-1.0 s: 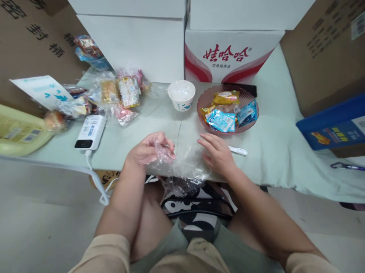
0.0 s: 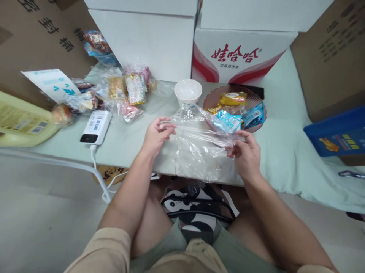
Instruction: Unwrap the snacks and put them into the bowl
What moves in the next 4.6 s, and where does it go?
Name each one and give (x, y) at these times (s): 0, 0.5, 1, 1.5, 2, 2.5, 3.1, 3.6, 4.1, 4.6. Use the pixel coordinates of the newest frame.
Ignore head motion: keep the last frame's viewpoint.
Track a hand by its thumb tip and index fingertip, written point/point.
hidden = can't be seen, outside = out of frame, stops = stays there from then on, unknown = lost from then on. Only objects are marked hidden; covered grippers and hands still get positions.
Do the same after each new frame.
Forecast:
clear plastic wrap: (198, 141) (198, 137) (197, 150) (194, 158) (197, 164) (195, 185) (193, 166) (193, 158) (197, 154) (196, 152)
left hand: (177, 131)/(170, 120) (177, 128)/(173, 129) (168, 134)/(161, 124) (170, 157)/(171, 148) (163, 156)/(158, 153) (183, 153)/(183, 145) (161, 127)/(186, 120) (153, 111)/(174, 110) (196, 150)/(197, 137) (193, 143)/(194, 136)
right hand: (235, 140)/(235, 134) (234, 138)/(233, 135) (239, 138)/(243, 130) (222, 152)/(222, 143) (238, 150)/(238, 153) (226, 171)/(220, 159) (203, 174)/(208, 169) (200, 162)/(205, 161) (208, 146)/(206, 142) (209, 149)/(205, 137)

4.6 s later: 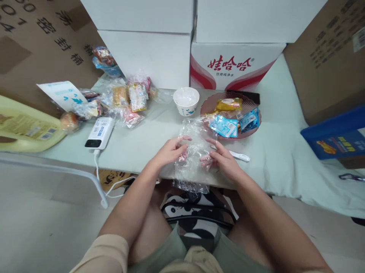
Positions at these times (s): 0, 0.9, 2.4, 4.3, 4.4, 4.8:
clear plastic wrap: (194, 155) (195, 158) (199, 147) (182, 106) (181, 104) hidden
left hand: (191, 146)/(192, 140) (184, 145)/(182, 131) (183, 144)/(179, 138) (177, 140)/(176, 144) (177, 140)/(177, 145) (181, 142)/(179, 148)
right hand: (206, 153)/(203, 141) (207, 155)/(216, 136) (209, 152)/(214, 148) (172, 95)/(177, 98) (171, 89)/(174, 90) (131, 101)/(140, 90)

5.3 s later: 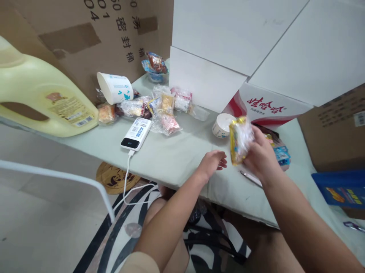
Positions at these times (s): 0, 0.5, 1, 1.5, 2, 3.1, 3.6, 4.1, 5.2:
yellow snack packet: (241, 140) (229, 156) (227, 153) (228, 151) (224, 156) (229, 174) (237, 171) (235, 172) (236, 178)
clear plastic wrap: (243, 140) (230, 156) (227, 152) (228, 151) (225, 158) (228, 172) (234, 170) (232, 171) (231, 188)
white utility knife: (252, 178) (250, 178) (247, 169) (248, 179) (270, 184) (311, 195) stops
left hand: (227, 153)/(227, 159) (244, 164)/(231, 152) (234, 160)/(229, 148) (236, 159)/(230, 148) (232, 170)/(231, 150) (213, 153)/(213, 151) (222, 160)/(222, 161) (219, 168)/(223, 169) (225, 181)/(227, 176)
right hand: (238, 140)/(237, 128) (259, 184)/(258, 176) (261, 176)/(251, 182) (253, 184)/(247, 185) (257, 185)/(254, 177) (256, 181)/(254, 180) (256, 174)/(251, 164) (252, 173)/(248, 174) (262, 211)/(254, 200)

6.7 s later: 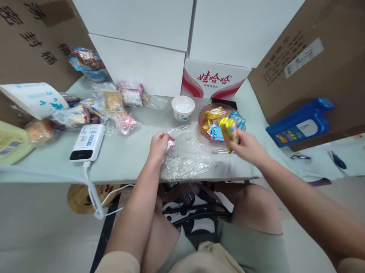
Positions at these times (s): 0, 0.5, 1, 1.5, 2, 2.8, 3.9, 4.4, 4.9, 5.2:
yellow snack packet: (229, 132) (227, 125) stops
clear plastic wrap: (187, 155) (185, 157) (191, 157) (203, 166) (206, 161) (204, 149) (187, 156) (184, 163) (188, 165) (188, 166)
left hand: (170, 137)/(172, 138) (174, 137)/(175, 141) (178, 157)/(182, 136) (189, 149)/(191, 132) (193, 160)/(192, 161) (167, 136)/(167, 143) (162, 137)/(161, 144) (161, 143)/(159, 149) (170, 149)/(162, 149) (164, 145)/(161, 150)
right hand: (225, 140)/(223, 140) (233, 132)/(233, 133) (209, 166)/(207, 168) (228, 186)/(222, 182) (222, 180)/(224, 163) (236, 164)/(229, 140) (212, 165)/(210, 166) (209, 164)/(212, 164) (213, 168)/(215, 153) (213, 172)/(208, 159)

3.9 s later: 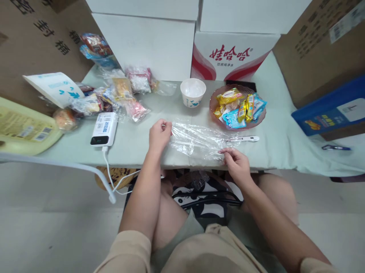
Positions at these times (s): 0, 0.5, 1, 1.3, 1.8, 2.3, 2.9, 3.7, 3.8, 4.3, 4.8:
clear plastic wrap: (196, 143) (193, 149) (198, 151) (197, 152) (202, 158) (204, 146) (210, 140) (211, 146) (208, 145) (213, 140) (222, 144)
left hand: (171, 123)/(169, 130) (170, 128)/(168, 135) (179, 135)/(171, 135) (173, 131)/(170, 136) (181, 135)/(182, 136) (179, 140)/(180, 117) (206, 130)/(199, 130) (202, 133)/(200, 136) (202, 135)/(198, 128) (209, 132)/(207, 132) (208, 134)/(205, 138)
right hand: (223, 152)/(221, 153) (219, 151)/(223, 151) (224, 156)/(227, 139) (223, 159)/(219, 146) (223, 170)/(221, 150) (203, 149)/(205, 151) (221, 139)/(216, 133) (222, 140)/(222, 132) (217, 144)/(221, 127) (220, 142)/(216, 138) (242, 136)/(231, 141)

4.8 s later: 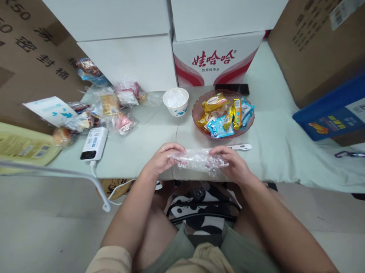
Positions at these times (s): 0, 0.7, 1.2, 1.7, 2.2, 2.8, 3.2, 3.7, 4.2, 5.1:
clear plastic wrap: (197, 160) (202, 147) (158, 129) (183, 98) (181, 98) (185, 95) (178, 98) stops
pink snack in clear wrap: (124, 124) (124, 124) (124, 124) (124, 124) (124, 124) (124, 124) (124, 124) (153, 129) (164, 139) (169, 143)
golden cake in clear wrap: (110, 105) (110, 105) (110, 105) (110, 105) (110, 105) (110, 105) (110, 105) (125, 125) (132, 133) (132, 135)
left hand: (181, 150)/(183, 152) (191, 159)/(188, 148) (162, 128)/(155, 129) (181, 101)/(181, 100) (187, 110)/(182, 105) (188, 101)/(183, 97) (136, 125)/(124, 119) (159, 134)/(153, 130) (152, 146)/(147, 139) (158, 143)/(160, 137)
right hand: (218, 151)/(209, 155) (207, 159)/(211, 159) (205, 153)/(198, 147) (202, 154)/(198, 154) (202, 156)/(198, 157) (200, 159)/(196, 162) (193, 161)/(191, 165) (193, 162)/(191, 167) (193, 162)/(191, 166) (197, 154)/(195, 149)

